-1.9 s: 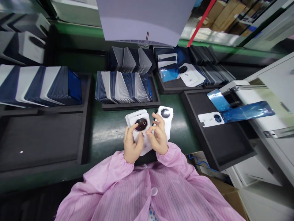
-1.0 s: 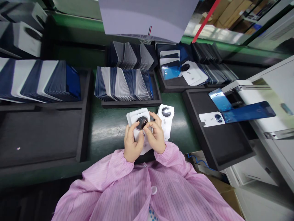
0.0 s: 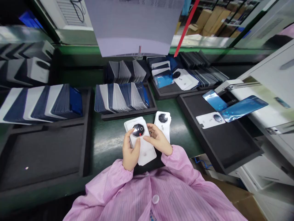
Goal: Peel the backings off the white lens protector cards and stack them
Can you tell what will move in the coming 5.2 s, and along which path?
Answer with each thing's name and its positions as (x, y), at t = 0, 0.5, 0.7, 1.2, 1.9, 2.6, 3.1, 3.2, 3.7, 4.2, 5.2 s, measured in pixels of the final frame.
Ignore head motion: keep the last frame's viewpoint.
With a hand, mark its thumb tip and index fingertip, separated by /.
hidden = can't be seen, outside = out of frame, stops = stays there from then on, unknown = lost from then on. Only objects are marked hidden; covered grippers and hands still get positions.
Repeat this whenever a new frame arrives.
small stack of white cards: (136, 140) (140, 144) (142, 144) (142, 143) (142, 143) (141, 142) stops
white card with red tab: (142, 142) (154, 138) (149, 138) (154, 94) hidden hidden hidden hidden hidden hidden hidden
white lens protector card: hidden hidden hidden (143, 146) (142, 145) (143, 139) (140, 136) (140, 135) (140, 134) stops
left hand: (138, 138)/(133, 130) (140, 135)/(127, 125) (140, 135)/(129, 124) (138, 134)/(127, 124) (138, 135)/(128, 125) (140, 137)/(132, 125) stops
right hand: (142, 138)/(144, 126) (153, 128)/(156, 132) (150, 127)/(151, 132) (156, 86)/(156, 88) (143, 97)/(146, 103) (145, 126)/(146, 127) (144, 137)/(143, 139) (144, 138)/(143, 138) (144, 140)/(142, 138) (144, 141)/(142, 141) (145, 141)/(143, 141)

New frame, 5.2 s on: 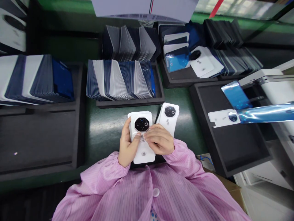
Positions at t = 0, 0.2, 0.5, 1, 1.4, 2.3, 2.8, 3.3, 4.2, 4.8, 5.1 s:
white lens protector card: (143, 138) (143, 138) (149, 144) (176, 128) (174, 130) (174, 130) (174, 130) (174, 130) (174, 130) hidden hidden
white lens protector card: hidden hidden hidden (146, 142) (147, 145) (145, 144) (143, 142) (144, 141) (147, 143) (171, 125) (167, 125)
right hand: (148, 140)/(145, 142) (149, 138)/(146, 140) (148, 127)/(154, 112) (181, 111)/(183, 108) (158, 125)/(160, 121) (151, 124)/(150, 127) (145, 142)/(143, 145) (148, 143)/(145, 146) (151, 134)/(156, 122) (178, 115)/(183, 111) (172, 115)/(180, 109)

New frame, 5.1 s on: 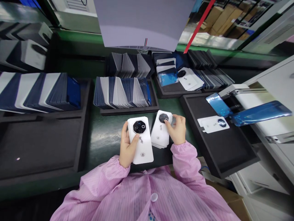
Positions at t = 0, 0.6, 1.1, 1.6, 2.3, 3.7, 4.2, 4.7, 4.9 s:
white lens protector card: (141, 140) (143, 141) (141, 139) (141, 139) (141, 138) (148, 139) (164, 128) (161, 127) (161, 127)
right hand: (166, 121)/(172, 116) (145, 126)/(147, 128) (143, 139)/(143, 141) (143, 142)/(144, 144) (144, 143)/(145, 145) (148, 130)/(150, 122) (167, 123)/(175, 114) (160, 126)/(161, 121) (146, 129)/(149, 125)

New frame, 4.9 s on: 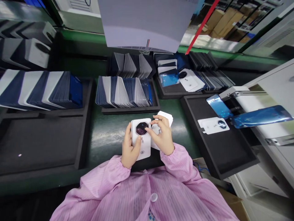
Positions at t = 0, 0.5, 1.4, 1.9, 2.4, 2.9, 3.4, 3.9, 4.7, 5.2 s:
white lens protector card: (142, 139) (141, 138) (143, 135) (145, 137) (168, 131) (164, 126) (164, 126) (164, 126) (164, 126) hidden
white lens protector card: hidden hidden hidden hidden (141, 139) (142, 140) (142, 140) (142, 139) (142, 139) (156, 133)
right hand: (147, 128)/(150, 125) (143, 140)/(142, 143) (146, 139)/(149, 139) (148, 133)/(152, 124) (172, 123)/(180, 114) (154, 128)/(156, 123) (147, 136)/(146, 139) (147, 139)/(148, 137) (148, 136)/(148, 134) (160, 125)/(168, 114)

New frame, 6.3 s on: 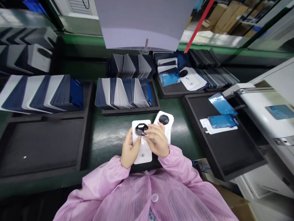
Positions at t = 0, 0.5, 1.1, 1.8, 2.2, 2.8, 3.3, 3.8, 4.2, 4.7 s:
small stack of white cards: (142, 142) (141, 141) (141, 140) (146, 144) (162, 132) hidden hidden hidden hidden hidden
thick stack of white cards: (164, 128) (164, 128) (164, 128) (164, 128) (166, 136) (167, 134) (162, 144) (153, 141) (150, 140) (146, 139)
left hand: (141, 136)/(138, 125) (141, 135)/(138, 125) (140, 135)/(137, 125) (145, 138)/(142, 127) (163, 140)/(156, 122) (166, 149)/(163, 126) (156, 148)/(155, 134) (148, 146)/(137, 130) (145, 148)/(141, 137) (140, 149)/(138, 141)
right hand: (146, 137)/(146, 140) (147, 140)/(150, 139) (147, 141)/(151, 139) (150, 133)/(160, 118) (165, 124)/(169, 115) (167, 127)/(166, 121) (167, 144)/(168, 125) (158, 148)/(165, 122) (155, 145)/(158, 128) (152, 145)/(155, 128)

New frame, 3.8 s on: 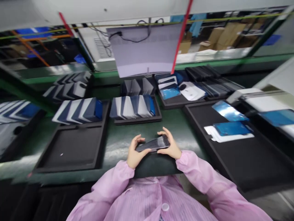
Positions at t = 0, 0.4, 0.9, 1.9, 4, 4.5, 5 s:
thick stack of white cards: (153, 145) (151, 144) (147, 143) (115, 143) (100, 155) (100, 154) (106, 150)
thin batch of white cards: hidden hidden hidden hidden (97, 109) (85, 106) (83, 107)
left hand: (149, 149)/(140, 135) (147, 152)/(144, 142) (142, 152)/(141, 145) (122, 153)/(126, 145) (108, 164)/(116, 154) (109, 163)/(115, 156) (115, 154)/(115, 140)
right hand: (158, 152)/(164, 128) (156, 150)/(159, 134) (154, 150)/(156, 135) (112, 147)/(121, 122) (88, 100)/(98, 104) (85, 110)/(92, 104) (98, 172)/(104, 130)

